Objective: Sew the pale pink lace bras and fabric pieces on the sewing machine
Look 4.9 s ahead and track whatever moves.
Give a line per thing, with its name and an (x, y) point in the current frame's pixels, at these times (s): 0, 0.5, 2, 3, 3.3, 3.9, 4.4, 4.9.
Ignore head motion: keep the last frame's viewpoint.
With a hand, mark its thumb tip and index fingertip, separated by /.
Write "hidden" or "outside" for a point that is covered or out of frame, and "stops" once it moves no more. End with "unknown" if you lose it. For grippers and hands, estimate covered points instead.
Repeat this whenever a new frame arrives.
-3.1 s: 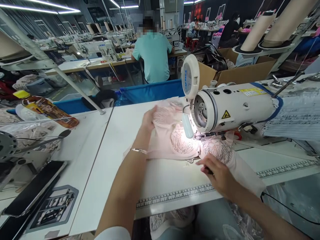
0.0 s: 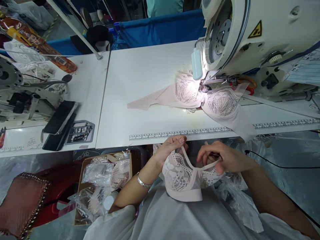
pale pink lace bra: (193, 176) (206, 160) (194, 152) (202, 156) (201, 156) (201, 159) (205, 155) (202, 158)
orange thread snips with black blades: (214, 157) (223, 174) (229, 155) (218, 159) (224, 157) (229, 150) (225, 150) (219, 152)
left hand: (186, 137)/(178, 146) (206, 171)/(207, 161) (177, 146)/(175, 148) (205, 159)/(201, 165) (202, 155)/(196, 162) (202, 156)/(192, 160) (208, 152)/(204, 156) (212, 153)/(206, 159)
right hand: (215, 172)/(202, 165) (207, 165)/(207, 173) (216, 149)/(220, 152) (202, 156)/(205, 158) (208, 156)/(212, 152) (213, 148)/(220, 154) (210, 146)/(211, 150) (207, 150)/(203, 150)

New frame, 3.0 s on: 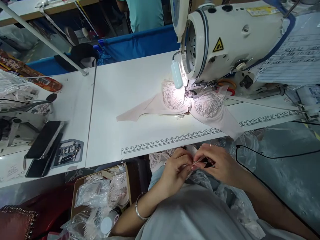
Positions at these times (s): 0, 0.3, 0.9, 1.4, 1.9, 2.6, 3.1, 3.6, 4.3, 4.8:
pale pink lace bra: (193, 162) (192, 162) (191, 165) (195, 160) (193, 164) (188, 167) (189, 167) (175, 162) (161, 158) (161, 158)
orange thread snips with black blades: (209, 163) (214, 159) (217, 153) (214, 153) (209, 156) (210, 170) (227, 162) (202, 157) (197, 105) (208, 99)
left hand: (196, 164)/(194, 170) (193, 161)/(188, 168) (193, 162)/(184, 167) (199, 156)/(196, 160) (201, 157)/(197, 164) (190, 151)/(193, 151) (171, 173)/(168, 178) unknown
right hand: (194, 162)/(197, 162) (199, 160)/(203, 156) (202, 153)/(210, 157) (199, 150)/(201, 154) (197, 154)/(194, 155) (199, 173)/(210, 176) (209, 167)/(222, 169) (195, 143)/(196, 147) (193, 103)/(192, 106) (206, 96)/(205, 95)

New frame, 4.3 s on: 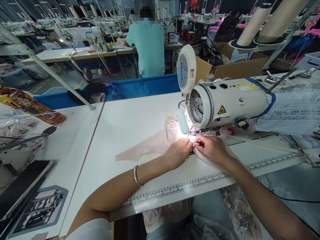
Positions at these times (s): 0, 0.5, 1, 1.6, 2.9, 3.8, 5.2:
pale pink lace bra: (191, 141) (194, 142) (192, 143) (191, 143) (189, 143) (184, 142) (175, 136)
orange thread snips with black blades: (201, 144) (210, 136) (204, 144) (202, 145) (201, 146) (204, 150) (204, 151)
left hand: (190, 147)/(189, 150) (183, 148)/(187, 152) (181, 145)/(187, 142) (180, 139)/(184, 143) (183, 143)/(188, 141) (191, 147)/(189, 149) (185, 141)/(184, 146)
right hand: (197, 143)/(197, 145) (208, 134)/(206, 132) (208, 141)/(192, 137) (204, 143)/(192, 137) (205, 144)/(191, 137) (204, 142)/(193, 144) (201, 141)/(192, 143)

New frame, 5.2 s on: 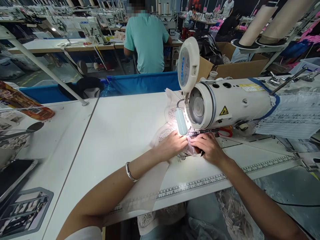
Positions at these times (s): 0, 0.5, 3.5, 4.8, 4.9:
pale pink lace bra: (173, 137) (171, 136) (171, 155) outside outside
orange thread snips with black blades: (202, 153) (202, 153) (187, 148) (226, 223) (227, 225)
left hand: (182, 141)/(182, 146) (185, 145)/(185, 150) (159, 155)/(162, 156) (167, 232)/(157, 236) (165, 226)/(156, 228)
right hand: (199, 142)/(190, 144) (200, 143)/(189, 145) (180, 150)/(182, 147) (216, 234)/(228, 232) (218, 238)/(229, 231)

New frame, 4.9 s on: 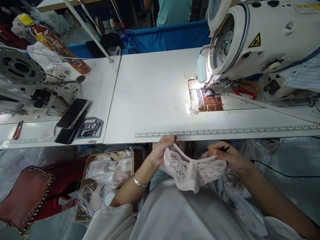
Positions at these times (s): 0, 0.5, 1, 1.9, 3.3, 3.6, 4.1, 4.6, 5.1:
pale pink lace bra: (194, 171) (197, 174) (198, 174) (211, 162) (194, 151) (198, 152) (203, 158) stops
orange thread snips with black blades: (223, 149) (229, 152) (231, 151) (228, 169) (230, 154) (240, 156) (221, 161) (230, 156) (224, 157)
left hand: (176, 139)/(169, 146) (180, 140)/(172, 147) (180, 140)/(171, 147) (212, 173)/(212, 163) (177, 142)/(178, 143) (179, 142)/(178, 143) (205, 154)/(200, 158) (202, 152)/(197, 158) (210, 155)/(205, 155)
right hand: (214, 151)/(223, 156) (226, 155)/(228, 159) (228, 155)/(229, 160) (211, 165)/(213, 173) (216, 149)/(215, 148) (225, 153)/(226, 159) (204, 162)/(209, 157) (216, 152)/(219, 158) (208, 152)/(213, 152)

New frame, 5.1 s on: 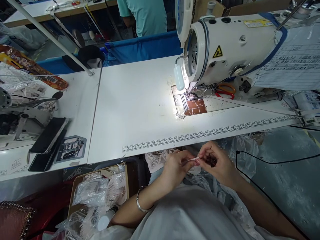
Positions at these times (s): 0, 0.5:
orange thread snips with black blades: (211, 161) (204, 160)

